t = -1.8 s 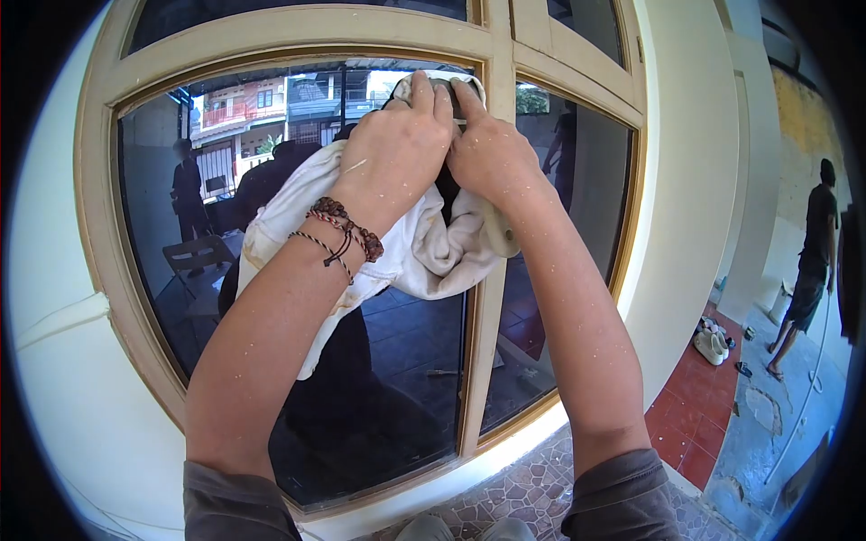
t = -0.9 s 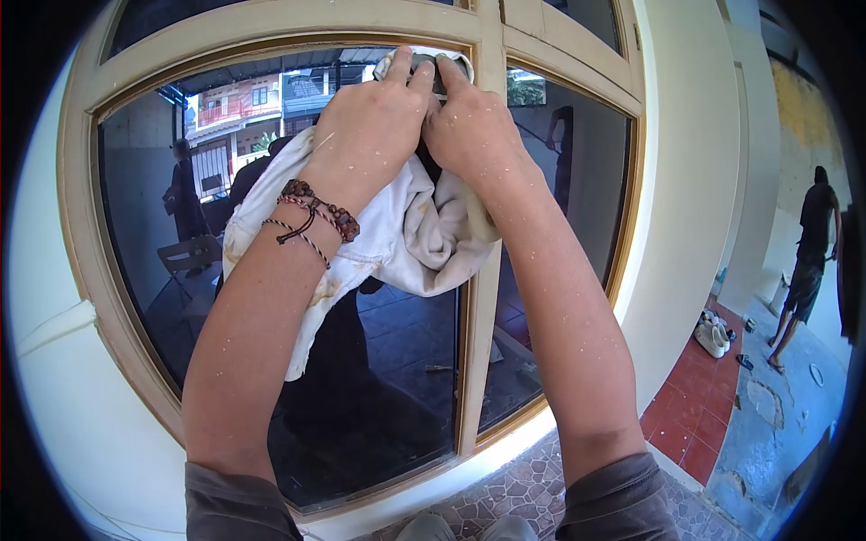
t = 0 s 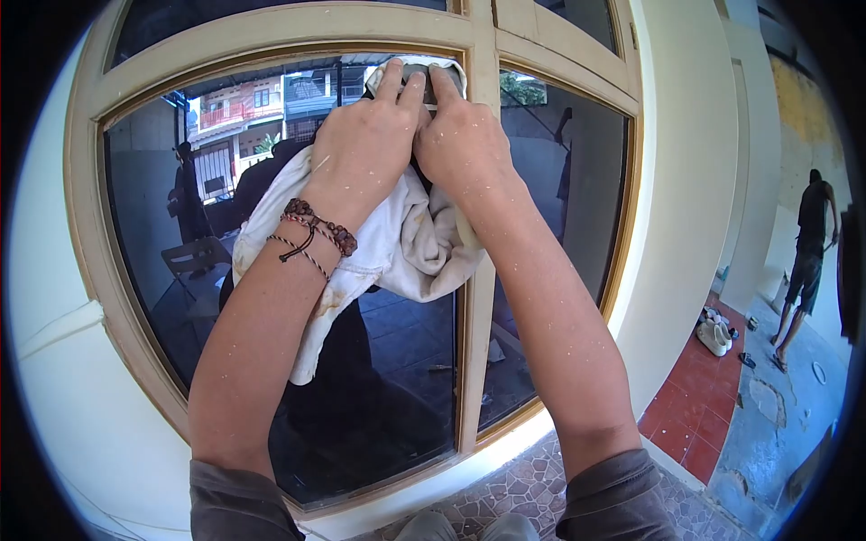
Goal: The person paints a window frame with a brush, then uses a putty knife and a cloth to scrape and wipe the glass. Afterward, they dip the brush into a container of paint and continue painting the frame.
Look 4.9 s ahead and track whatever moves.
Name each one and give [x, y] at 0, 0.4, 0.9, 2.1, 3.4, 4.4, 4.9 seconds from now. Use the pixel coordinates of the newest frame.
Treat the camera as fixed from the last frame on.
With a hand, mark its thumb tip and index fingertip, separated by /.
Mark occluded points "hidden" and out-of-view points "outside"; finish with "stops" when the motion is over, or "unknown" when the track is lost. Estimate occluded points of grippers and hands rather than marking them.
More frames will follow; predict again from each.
stained white cloth: [386, 237] [384, 232] [392, 230] [385, 231] [359, 233] [323, 244] [299, 246]
putty knife with cream handle: [422, 84] [466, 213] [487, 204] [480, 205] [460, 206] [422, 212] [392, 212]
left hand: [397, 121]/[413, 80] [394, 116]/[412, 72] [397, 112]/[417, 72] [389, 113]/[411, 74] [356, 116]/[384, 75] [324, 114]/[343, 78] [289, 121]/[318, 74]
right hand: [421, 111]/[443, 78] [420, 101]/[442, 72] [423, 106]/[440, 73] [420, 101]/[445, 68] [397, 99]/[422, 64] [357, 99]/[389, 62] [324, 100]/[357, 65]

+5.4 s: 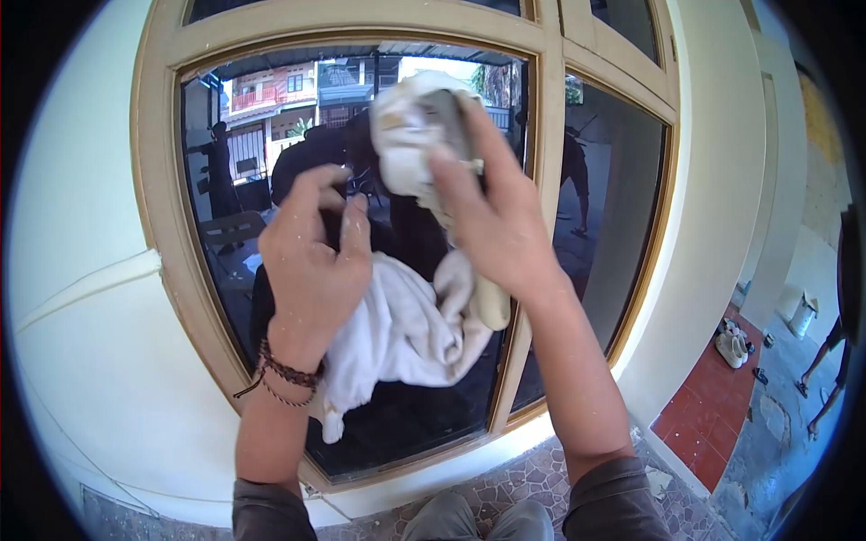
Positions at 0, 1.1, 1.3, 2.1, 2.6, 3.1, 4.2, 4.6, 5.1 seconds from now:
stained white cloth: [406, 304] [449, 244] [448, 218] [457, 226] [482, 295] [475, 336] [446, 299] [442, 296] [455, 223]
putty knife with cream handle: [471, 183] [505, 249] [505, 210] [502, 213] [514, 346] [570, 342] [527, 282] [518, 271] [519, 201]
left hand: [356, 198]/[350, 168] [448, 123]/[433, 152] [449, 86]/[434, 115] [476, 95]/[446, 100] [487, 216]/[470, 201] [444, 252]/[440, 230] [419, 242]/[411, 215] [459, 218]/[461, 206] [484, 124]/[489, 131]
right hand: [444, 160]/[465, 118] [529, 138]/[549, 120] [498, 98]/[505, 89] [493, 104]/[497, 104] [503, 281]/[502, 269] [568, 343]/[559, 350] [505, 285]/[508, 227] [493, 248]/[487, 205] [501, 127]/[495, 146]

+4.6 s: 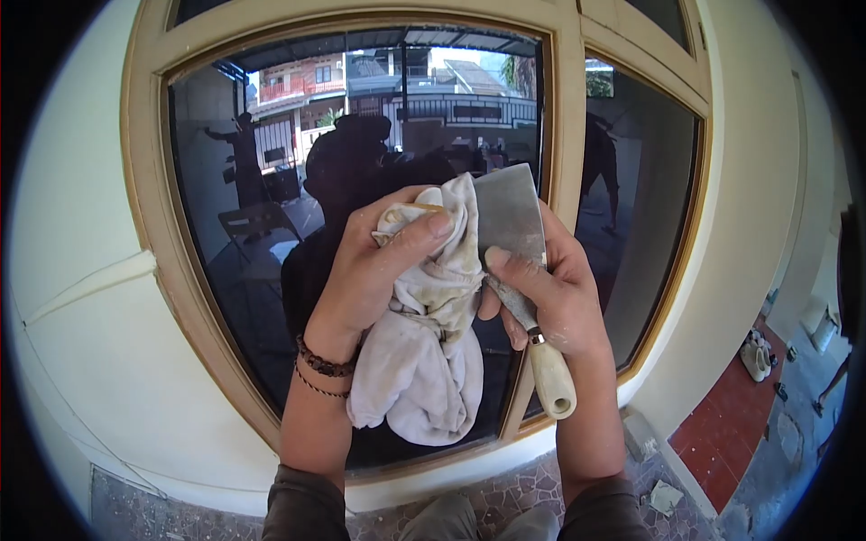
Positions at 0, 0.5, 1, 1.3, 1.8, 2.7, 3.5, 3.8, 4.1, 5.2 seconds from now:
stained white cloth: [426, 311] [452, 224] [469, 228] [461, 212] [446, 207] [450, 219] [454, 194] [457, 193] [469, 209] [418, 248]
putty knife with cream handle: [521, 284] [527, 198] [537, 150] [530, 129] [489, 103] [490, 107] [551, 144] [528, 127] [555, 128] [544, 112]
left hand: [446, 221]/[455, 205] [484, 108]/[492, 117] [490, 106]/[488, 93] [474, 81]/[478, 97] [468, 42]/[479, 59] [507, 73]/[509, 76] [495, 69]/[459, 38] [478, 54]/[486, 50] [494, 63]/[493, 71] [438, 123]/[438, 68]
right hand: [489, 256]/[487, 203] [504, 111]/[499, 134] [549, 65]/[532, 78] [542, 51]/[521, 64] [537, 49]/[515, 47] [526, 47]/[511, 41] [515, 44]/[499, 68] [514, 46]/[493, 58] [516, 48]/[491, 54] [511, 37]/[502, 56]

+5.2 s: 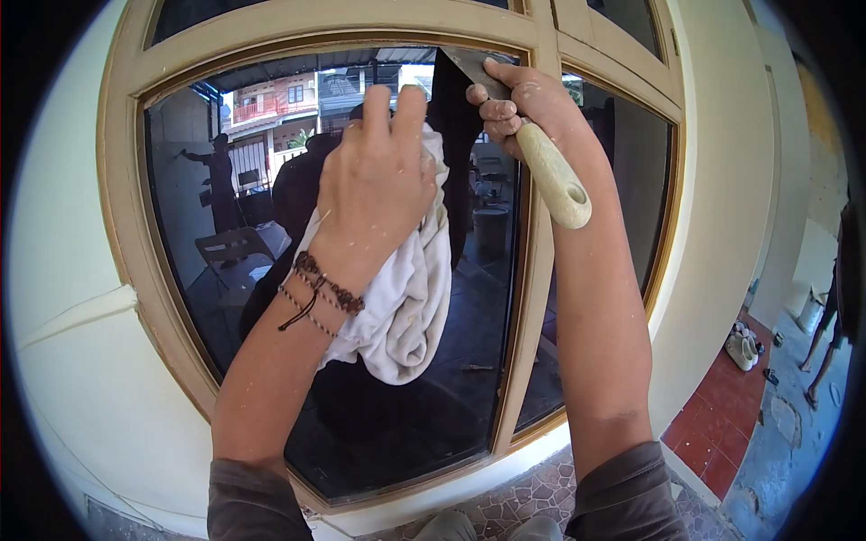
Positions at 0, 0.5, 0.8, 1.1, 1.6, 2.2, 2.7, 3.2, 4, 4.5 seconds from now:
stained white cloth: [403, 277] [435, 240] [440, 234] [441, 232] [441, 236] [441, 235] [448, 234] [443, 237] [435, 241] [429, 237]
putty knife with cream handle: [524, 133] [527, 130] [513, 132] [511, 128] [501, 131] [501, 127] [509, 126] [509, 127] [491, 124] [480, 122]
left hand: [419, 149]/[419, 92] [458, 94]/[461, 56] [448, 90]/[456, 54] [445, 89]/[451, 52] [439, 87]/[445, 56] [437, 83]/[440, 52] [444, 81]/[447, 54] unknown
right hand: [491, 57]/[482, 77] [490, 57]/[482, 79] [487, 62]/[471, 79] [484, 61]/[466, 76] [475, 63]/[459, 80] [472, 62]/[456, 79] [482, 58]/[470, 82] [477, 67]/[473, 82] [464, 58]/[453, 80] [457, 59]/[442, 76]

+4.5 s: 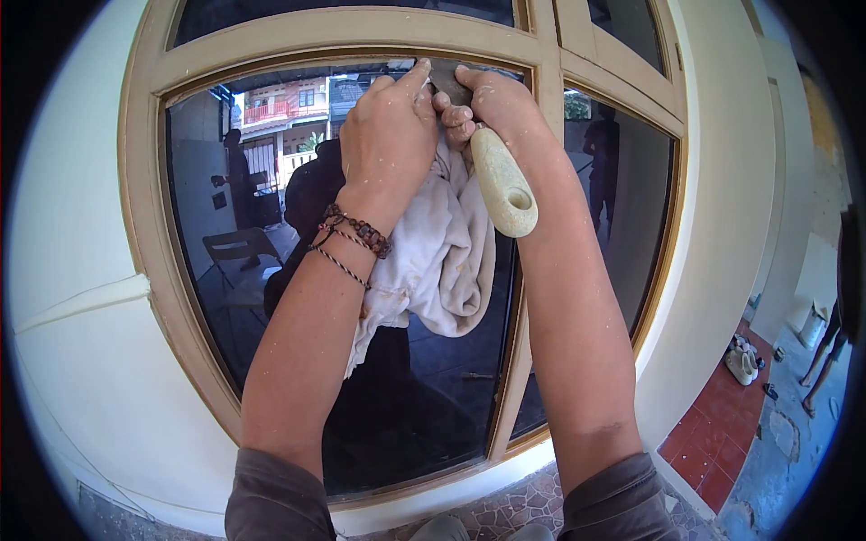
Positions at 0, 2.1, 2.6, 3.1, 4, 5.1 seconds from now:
stained white cloth: [433, 243] outside outside stops
left hand: [424, 97]/[427, 68] [627, 534]/[618, 533] [492, 462]/[472, 474] [426, 343]/[399, 295] [421, 396]/[400, 372] outside
right hand: [464, 76]/[449, 93] outside outside outside outside outside

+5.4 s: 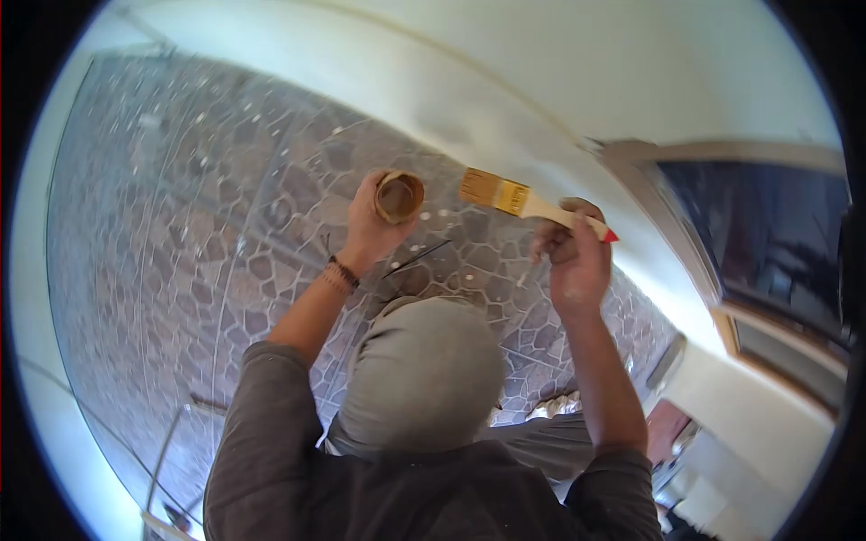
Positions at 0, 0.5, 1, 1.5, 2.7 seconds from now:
wide paintbrush with red-tipped handle: [532, 204] [714, 371] [731, 427] [715, 432] [712, 424]
small cup of brown paint: [398, 197] [657, 305] [698, 379] [687, 393] [689, 392]
left hand: [416, 209]/[392, 172] [657, 341]/[698, 308] [693, 407]/[725, 394] [684, 415]/[711, 402] [691, 403]/[714, 391]
right hand: [575, 217]/[562, 202] [746, 408]/[744, 391] [733, 439]/[731, 434] [721, 439]/[720, 435] [714, 430]/[720, 427]

